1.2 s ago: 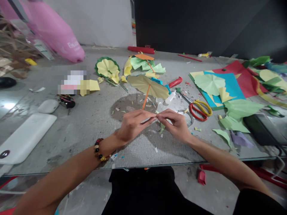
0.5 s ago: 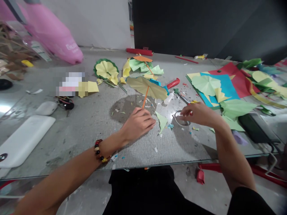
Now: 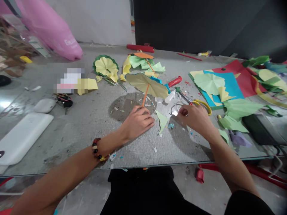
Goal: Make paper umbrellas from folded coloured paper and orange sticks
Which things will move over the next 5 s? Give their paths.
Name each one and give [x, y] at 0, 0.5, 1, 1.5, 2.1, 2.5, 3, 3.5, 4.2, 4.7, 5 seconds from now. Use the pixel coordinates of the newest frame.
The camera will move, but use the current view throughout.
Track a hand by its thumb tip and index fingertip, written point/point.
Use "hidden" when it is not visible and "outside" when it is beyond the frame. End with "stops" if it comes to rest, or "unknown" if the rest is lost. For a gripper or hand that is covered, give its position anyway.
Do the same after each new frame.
thin roll of tape: [178, 112] [172, 111] [169, 115] [169, 115] [171, 117] [169, 120] [172, 115] [175, 111] [179, 107] stops
left hand: [156, 123]/[154, 122] [157, 121]/[162, 114] [159, 124]/[162, 123] [158, 124]/[162, 122] [158, 124]/[161, 124] [161, 129]/[163, 133] [157, 133]/[159, 137] [151, 120]/[161, 116] [149, 121]/[161, 117] [153, 122]/[165, 117] [155, 123]/[168, 117]
right hand: [180, 113]/[181, 115] [172, 119]/[171, 121] [168, 123]/[167, 126] [167, 123]/[166, 125] [166, 124]/[163, 122] [168, 127]/[166, 126] [190, 115]/[186, 114] [186, 100]/[182, 93] [177, 106]/[176, 100] [166, 118]/[164, 113] [167, 118]/[165, 118]

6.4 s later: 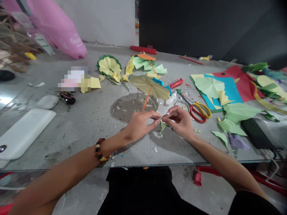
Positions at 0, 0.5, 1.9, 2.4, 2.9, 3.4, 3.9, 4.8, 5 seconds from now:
left hand: [159, 121]/[162, 118] [160, 121]/[162, 120] [159, 120]/[160, 119] [158, 120]/[160, 119] [159, 119]/[161, 119] [158, 117]/[157, 112] [161, 120]/[157, 117] [159, 119]/[161, 116] [159, 119]/[161, 116]
right hand: [163, 120]/[168, 115] [163, 120]/[166, 114] [163, 119]/[159, 118] [164, 118]/[162, 111] [163, 119]/[162, 119] [168, 116]/[167, 116] [163, 121]/[169, 115] [163, 118]/[163, 119] [163, 119]/[162, 120]

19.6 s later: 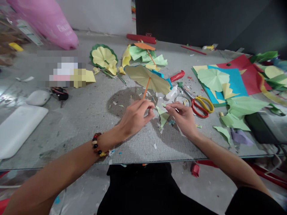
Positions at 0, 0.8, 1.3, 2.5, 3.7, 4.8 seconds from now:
left hand: [151, 109]/[153, 110] [157, 116]/[161, 112] [158, 115]/[160, 112] [156, 117]/[164, 117] [158, 121]/[165, 119] [158, 119]/[160, 118]
right hand: [166, 108]/[164, 108] [164, 112]/[162, 114] [163, 113]/[162, 115] [162, 114]/[162, 118] [162, 115]/[161, 120] [163, 116]/[161, 115]

